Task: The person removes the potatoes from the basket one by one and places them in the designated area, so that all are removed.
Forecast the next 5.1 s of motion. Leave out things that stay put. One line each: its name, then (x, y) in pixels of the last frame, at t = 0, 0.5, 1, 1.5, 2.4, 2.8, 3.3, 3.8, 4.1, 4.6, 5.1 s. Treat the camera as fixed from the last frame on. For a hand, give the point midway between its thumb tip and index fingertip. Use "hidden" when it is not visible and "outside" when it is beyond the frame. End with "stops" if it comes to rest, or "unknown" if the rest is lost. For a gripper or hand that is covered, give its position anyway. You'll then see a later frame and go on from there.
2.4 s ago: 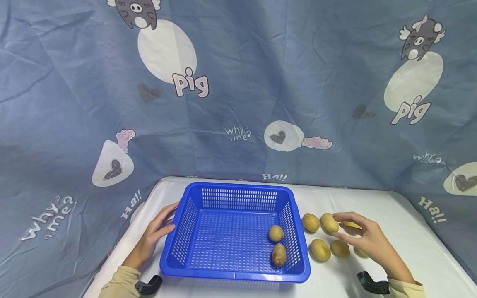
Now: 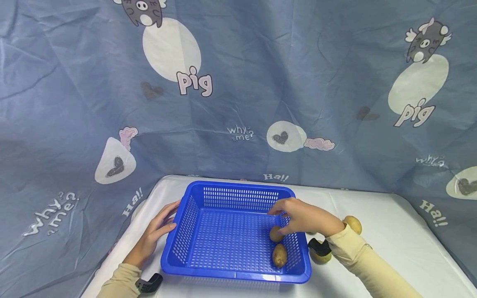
round yellow potato: (276, 234) (276, 234) (276, 234) hidden hidden (271, 236) (269, 233) (265, 230) (264, 228) (264, 222) (268, 220)
right hand: (268, 225) (263, 231) (265, 236) (270, 235) (272, 235) (270, 233) (267, 231) (258, 233) (258, 229) (258, 224) (262, 222)

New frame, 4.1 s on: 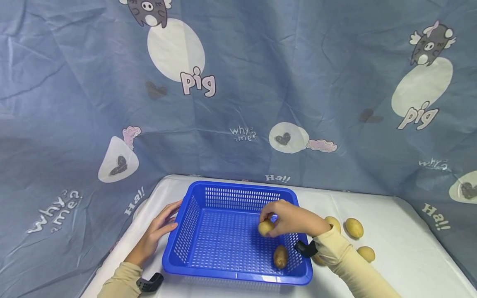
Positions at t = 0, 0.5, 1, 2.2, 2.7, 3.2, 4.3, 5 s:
round yellow potato: (266, 228) (266, 223) (270, 221) (292, 233) (301, 238) (309, 243) (325, 261) (330, 277)
right hand: (259, 230) (259, 225) (264, 223) (288, 233) (296, 238) (304, 242) (319, 261) (323, 277)

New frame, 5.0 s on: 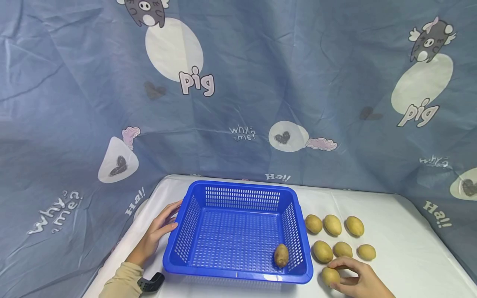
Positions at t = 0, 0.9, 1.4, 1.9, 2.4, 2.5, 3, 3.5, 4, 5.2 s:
right hand: (324, 276) (321, 277) (323, 278) (325, 279) (325, 278) (325, 278) (326, 277) (330, 271) (331, 263) (302, 235)

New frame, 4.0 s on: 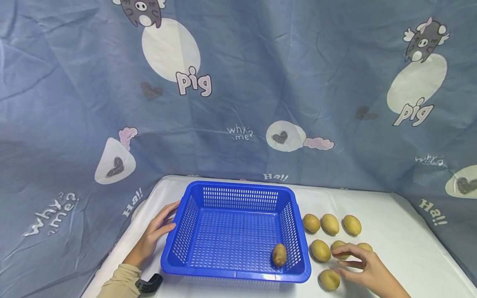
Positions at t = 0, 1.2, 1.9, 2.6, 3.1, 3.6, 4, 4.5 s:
right hand: (329, 261) (300, 235) (284, 234) (272, 241) (270, 249) (273, 256) stops

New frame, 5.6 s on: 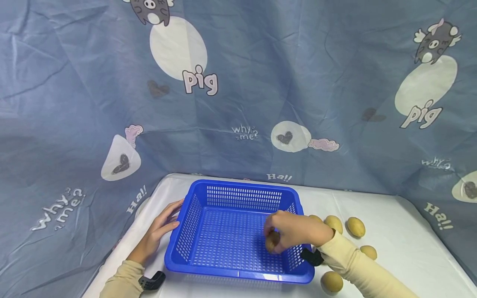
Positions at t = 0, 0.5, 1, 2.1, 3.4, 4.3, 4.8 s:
oval brownish potato: (273, 243) (272, 236) (276, 234) (306, 236) (344, 261) (355, 279) (354, 280)
right hand: (265, 246) (265, 239) (270, 236) (301, 236) (340, 260) (349, 276) (347, 276)

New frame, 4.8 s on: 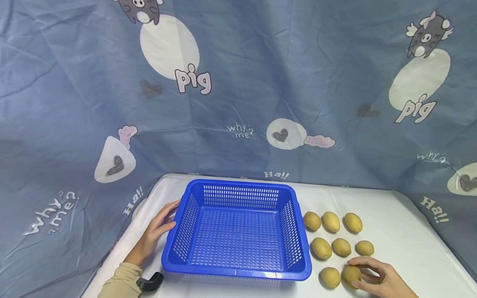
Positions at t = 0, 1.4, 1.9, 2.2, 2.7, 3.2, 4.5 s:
right hand: (345, 271) (344, 271) (344, 271) (345, 270) (345, 270) (346, 268) (353, 258)

